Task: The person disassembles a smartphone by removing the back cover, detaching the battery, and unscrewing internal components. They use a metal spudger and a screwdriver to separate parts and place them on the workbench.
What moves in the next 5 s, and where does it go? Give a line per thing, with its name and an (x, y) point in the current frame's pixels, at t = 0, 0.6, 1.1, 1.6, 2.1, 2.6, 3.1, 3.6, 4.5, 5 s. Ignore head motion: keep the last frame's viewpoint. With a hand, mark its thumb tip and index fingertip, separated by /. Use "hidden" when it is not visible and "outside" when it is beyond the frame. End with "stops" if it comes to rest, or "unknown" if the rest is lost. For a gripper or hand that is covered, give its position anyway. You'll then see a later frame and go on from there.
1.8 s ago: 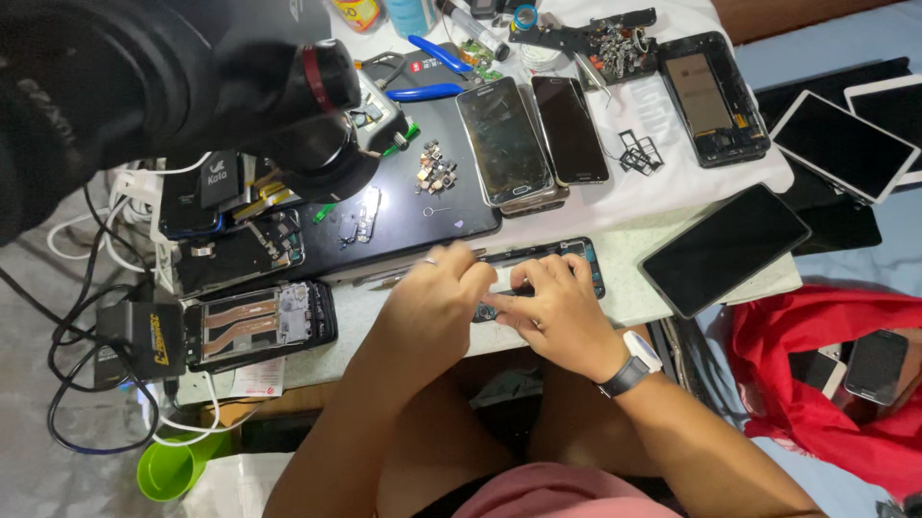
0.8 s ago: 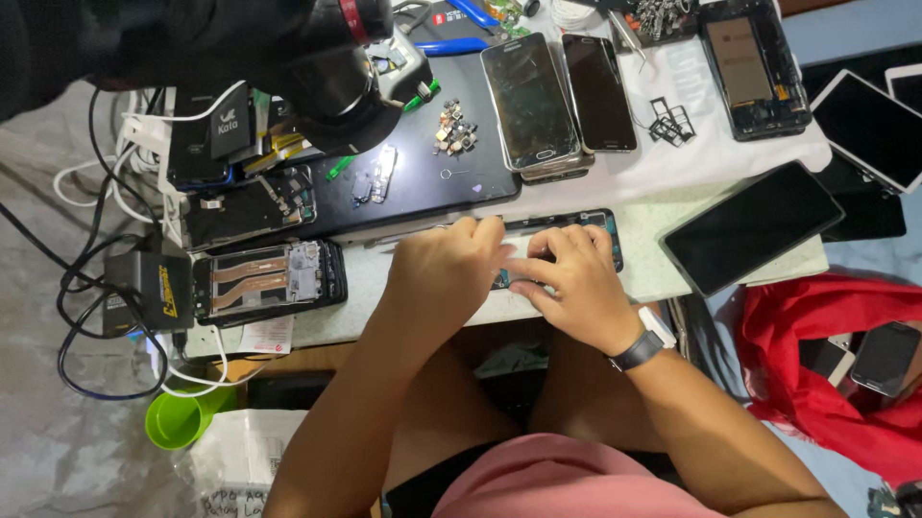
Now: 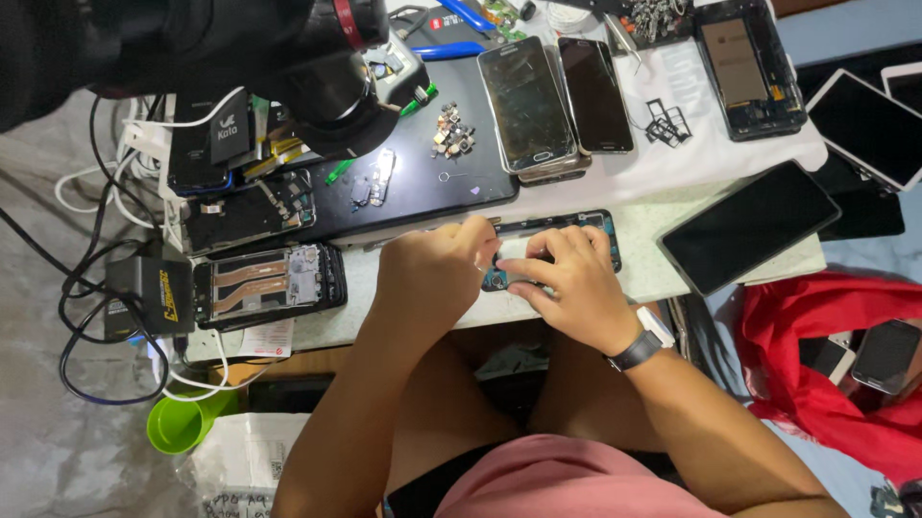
thin metal pry tool: hidden (463, 267) (435, 268) (452, 252) (473, 266) (468, 257) (465, 247) (471, 233) stops
blue phone motherboard: (501, 279) (527, 281) (556, 271) (550, 273) (550, 280) (550, 282) (552, 274) stops
left hand: (493, 244)/(479, 249) (485, 255)/(477, 250) (418, 261)/(413, 257) (440, 262)/(436, 250) (486, 280)/(474, 261) (481, 266)/(474, 247) (476, 255)/(476, 256) (472, 244)/(474, 247) (473, 242)/(472, 257) (473, 240)/(472, 257)
right hand: (512, 294)/(506, 270) (529, 279)/(529, 270) (676, 12)/(672, 12) (571, 294)/(564, 256) (572, 290)/(573, 271) (573, 290)/(571, 276) (577, 281)/(612, 210) (578, 280)/(601, 211) (578, 280)/(603, 227) (579, 285)/(604, 230)

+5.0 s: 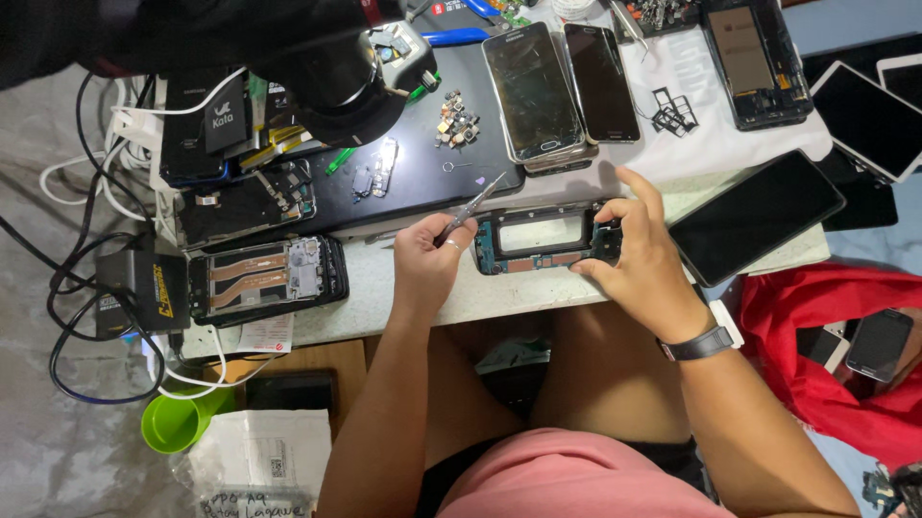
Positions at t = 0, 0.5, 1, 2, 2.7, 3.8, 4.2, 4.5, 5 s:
thin metal pry tool: (464, 214) (465, 219) (471, 230) (421, 236) (432, 230) (441, 235) (450, 251) (439, 256) (444, 258)
black phone frame: (545, 237) (545, 234) (549, 240) (569, 248) stops
blue phone motherboard: (547, 259) (550, 255) (557, 262) (536, 215) (544, 210) (547, 209) (552, 218) stops
left hand: (470, 226)/(469, 243) (470, 227)/(471, 238) (472, 241)/(468, 240) (480, 211)/(477, 230) (489, 210)/(464, 246) (491, 210)/(470, 243) (496, 221)/(471, 253) stops
right hand: (578, 270)/(605, 214) (577, 262)/(604, 218) (610, 261)/(614, 245) (640, 185)/(628, 159) (628, 201)/(633, 168) (623, 204)/(634, 175) (624, 206)/(644, 196) (623, 207)/(635, 200) (622, 209)/(626, 191)

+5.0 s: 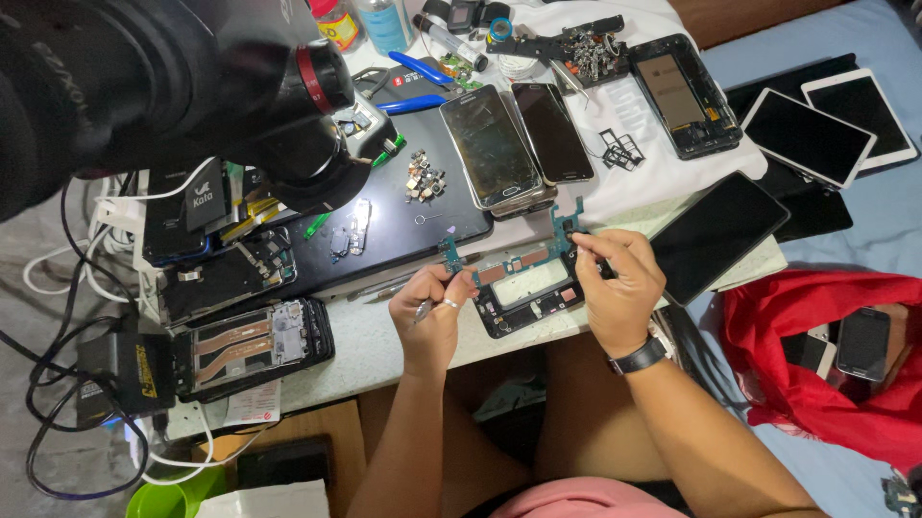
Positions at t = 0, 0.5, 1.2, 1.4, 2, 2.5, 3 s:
thin metal pry tool: (422, 311) (426, 305) (402, 297) (403, 295) (403, 298) stops
left hand: (465, 275)/(448, 308) (467, 272)/(452, 306) (456, 267)/(454, 291) (453, 267)/(454, 289) (451, 267)/(439, 302) stops
right hand: (581, 247)/(580, 231) (443, 160)/(442, 163) (579, 232)/(584, 199) (579, 237)/(586, 202) (580, 238)/(578, 212) (575, 237)/(574, 231) (578, 238)/(576, 228)

